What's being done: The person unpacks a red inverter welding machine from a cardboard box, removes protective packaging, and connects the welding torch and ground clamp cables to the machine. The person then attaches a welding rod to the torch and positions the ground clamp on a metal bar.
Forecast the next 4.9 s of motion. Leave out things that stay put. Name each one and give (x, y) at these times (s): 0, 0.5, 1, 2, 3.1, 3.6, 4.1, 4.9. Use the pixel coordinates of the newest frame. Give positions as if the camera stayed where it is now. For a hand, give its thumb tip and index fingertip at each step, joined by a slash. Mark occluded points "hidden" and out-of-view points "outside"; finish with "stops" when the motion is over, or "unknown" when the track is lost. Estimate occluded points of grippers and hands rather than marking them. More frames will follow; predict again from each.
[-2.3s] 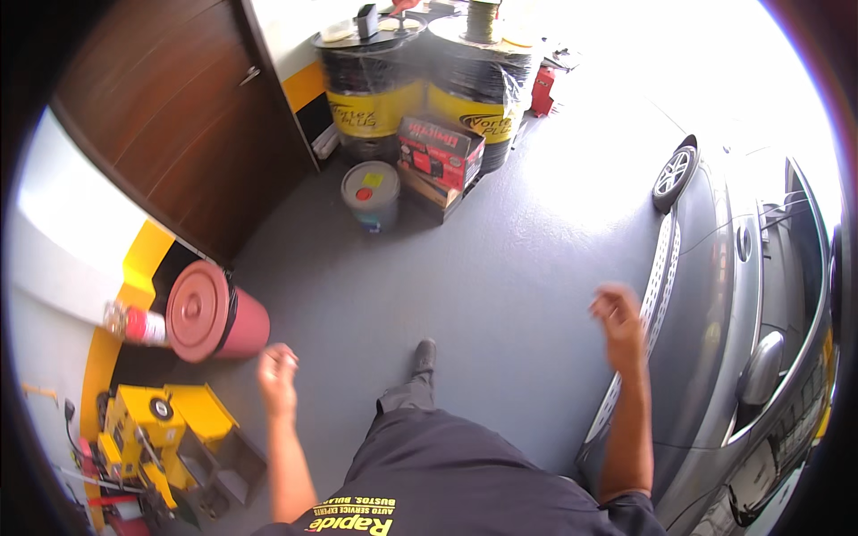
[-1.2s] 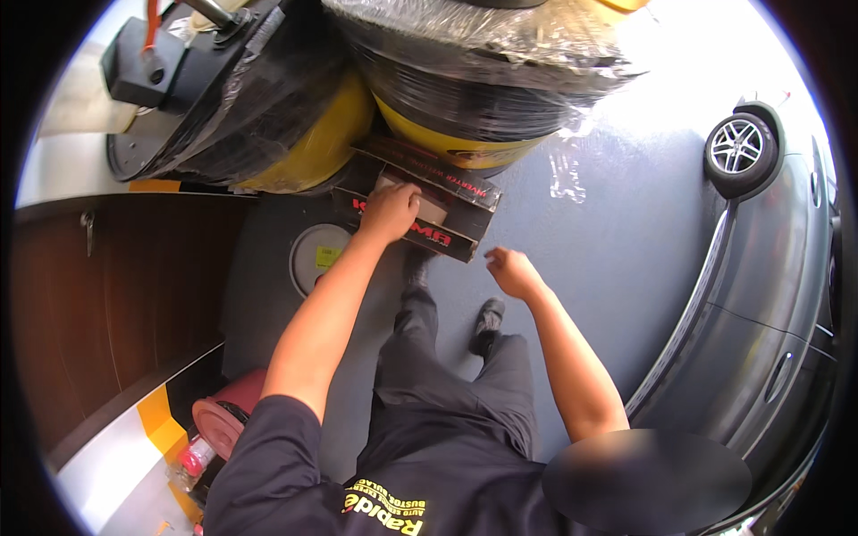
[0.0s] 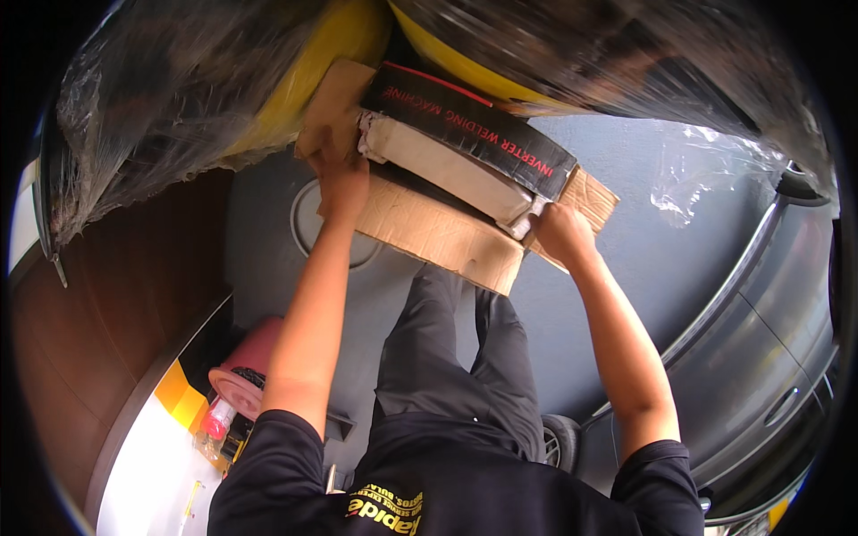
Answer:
black and red cardboard box: (453, 177) (452, 173) (451, 161) (451, 161) (451, 161) (451, 161) (451, 161) (464, 163)
white pack of welding rods: (449, 172) (449, 172) (456, 165) (321, 300) (332, 284) (338, 271) (408, 257) (415, 235)
red inverter welding machine: hidden (452, 123) (452, 123) (429, 148) (426, 148) (418, 149) (443, 149) (504, 178)
left hand: (358, 158)/(322, 130) (404, 170)/(399, 167) (443, 151)/(438, 153) (301, 299)/(313, 281) (312, 274)/(320, 265) (300, 261)/(321, 247) (396, 264)/(397, 209) (429, 252)/(409, 212)
right hand: (534, 219)/(546, 226) (518, 160)/(527, 133) (478, 147)/(480, 132) (464, 166)/(466, 151) (451, 174)/(459, 153) (457, 177)/(461, 142) (443, 177)/(444, 157) (518, 142)/(520, 145)

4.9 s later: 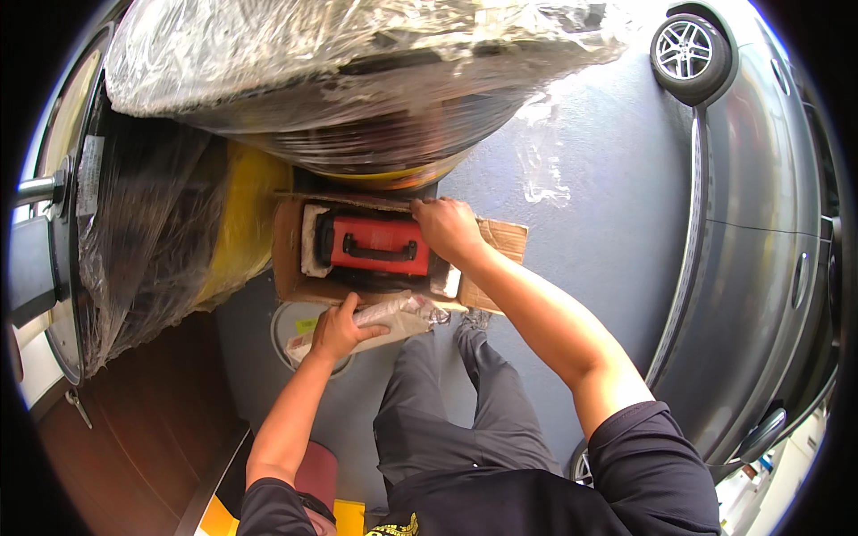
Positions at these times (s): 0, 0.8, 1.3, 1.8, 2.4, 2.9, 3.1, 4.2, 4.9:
black and red cardboard box: (386, 251) (382, 284) (464, 121) outside outside outside outside outside outside
white pack of welding rods: (373, 324) (363, 339) (419, 144) outside outside outside outside outside outside
red inverter welding machine: (375, 247) (375, 247) (375, 247) (375, 247) (375, 247) (375, 247) (375, 247) (375, 247) outside
left hand: (387, 333)/(360, 308) (370, 356)/(348, 330) (446, 190)/(428, 172) outside outside outside outside outside outside
right hand: (417, 215)/(422, 216) (424, 259)/(431, 262) (536, 135)/(544, 141) outside outside outside outside outside outside

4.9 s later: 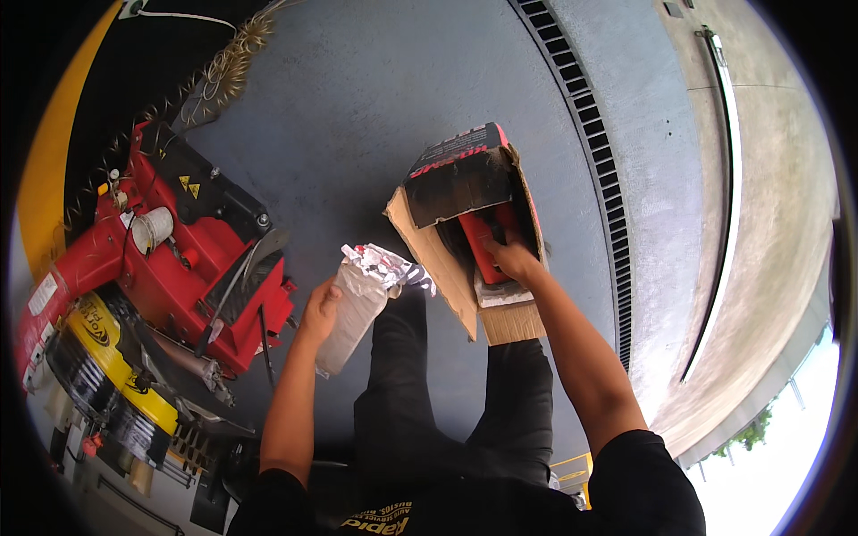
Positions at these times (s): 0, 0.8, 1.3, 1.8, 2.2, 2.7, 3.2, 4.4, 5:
black and red cardboard box: (472, 225) (472, 225) (472, 225) (472, 225) (504, 209) (497, 214) (490, 218) (503, 205) (503, 205)
white pack of welding rods: (359, 306) (361, 218) (365, 217) (363, 204) stops
red inverter welding machine: (493, 241) (516, 222) (519, 226) (513, 222) (512, 216) (503, 204) (518, 235) (713, 480) (760, 469)
left hand: (337, 289)/(351, 283) (368, 212)/(359, 207) (365, 214)/(354, 209) (430, 205)/(432, 195) (458, 240)/(448, 235) (447, 180)/(451, 131) (426, 172)/(442, 140) (579, 270)/(603, 216) (815, 304)/(798, 276)
right hand: (484, 240)/(494, 226) (510, 217)/(516, 215) (511, 222)/(519, 218) (514, 230)/(527, 208) (506, 225)/(514, 205) (502, 232)/(511, 206) (528, 267)/(534, 262) outside (749, 501)/(751, 497)

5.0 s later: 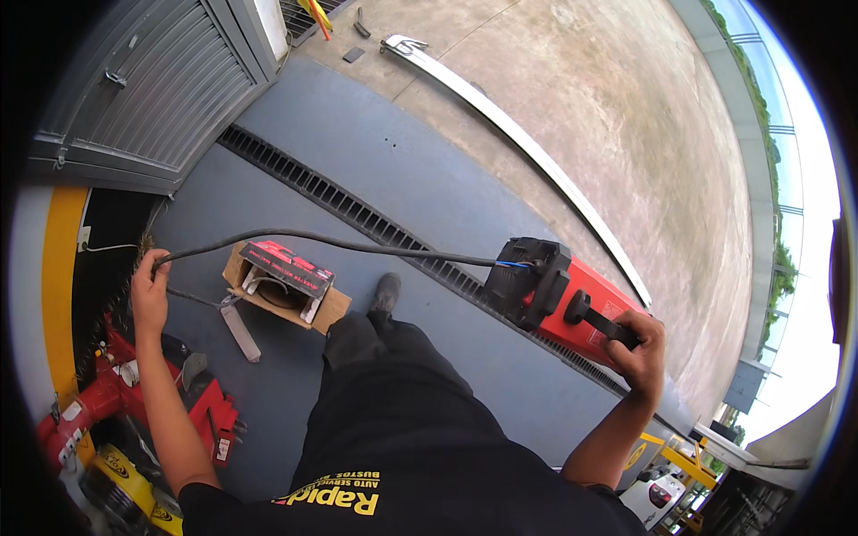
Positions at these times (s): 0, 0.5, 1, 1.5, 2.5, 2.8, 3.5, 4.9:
red inverter welding machine: (570, 301) (556, 222) (482, 74) (405, 104) (342, 123) (331, 124) (313, 134) (336, 128)
right hand: (612, 344)/(618, 337) (636, 246)/(635, 236) (551, 81)/(546, 76) (413, 112)/(411, 109) (336, 127)/(339, 125) (317, 127)/(318, 132) (272, 143)/(273, 142) (347, 114)/(340, 109)

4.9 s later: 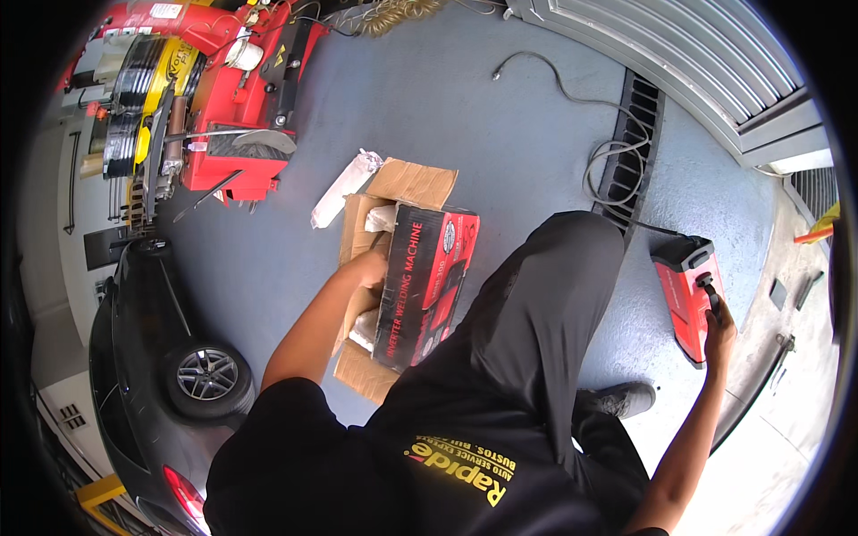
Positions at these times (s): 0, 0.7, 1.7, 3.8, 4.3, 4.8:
red inverter welding machine: (690, 297) (695, 404) stops
ground clamp cable: hidden (413, 261) (279, 255) hidden (791, 456) outside
welding torch cable: hidden (396, 256) (313, 260) hidden hidden (759, 485)
left hand: (385, 260)/(386, 269) (431, 283)/(424, 279) (231, 256)/(232, 252) unknown
right hand: (710, 313)/(718, 295) (733, 261)/(738, 236) (692, 257)/(692, 230) unknown

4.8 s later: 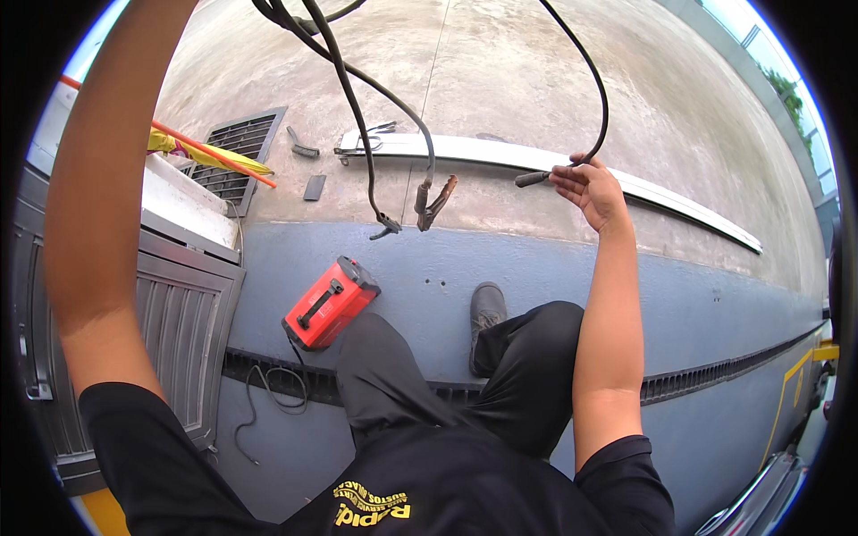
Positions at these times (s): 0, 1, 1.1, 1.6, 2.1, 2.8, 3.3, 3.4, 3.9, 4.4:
ground clamp cable: (409, 114) (555, 189) (553, 208) (502, 273) (489, 265) (491, 262) (479, 253) (504, 276) (515, 218) (445, 253)
welding torch cable: (362, 127) (471, 222) (471, 224) (474, 229) (488, 190) stops
right hand: (578, 166)/(570, 160) (673, 229)/(673, 217) (673, 239)/(674, 227) (649, 263)/(654, 253) (604, 252)/(609, 243) (607, 260)/(610, 256) (611, 260)/(614, 255) (625, 250)/(630, 244) (656, 154)/(643, 142) (438, 201)/(439, 202)

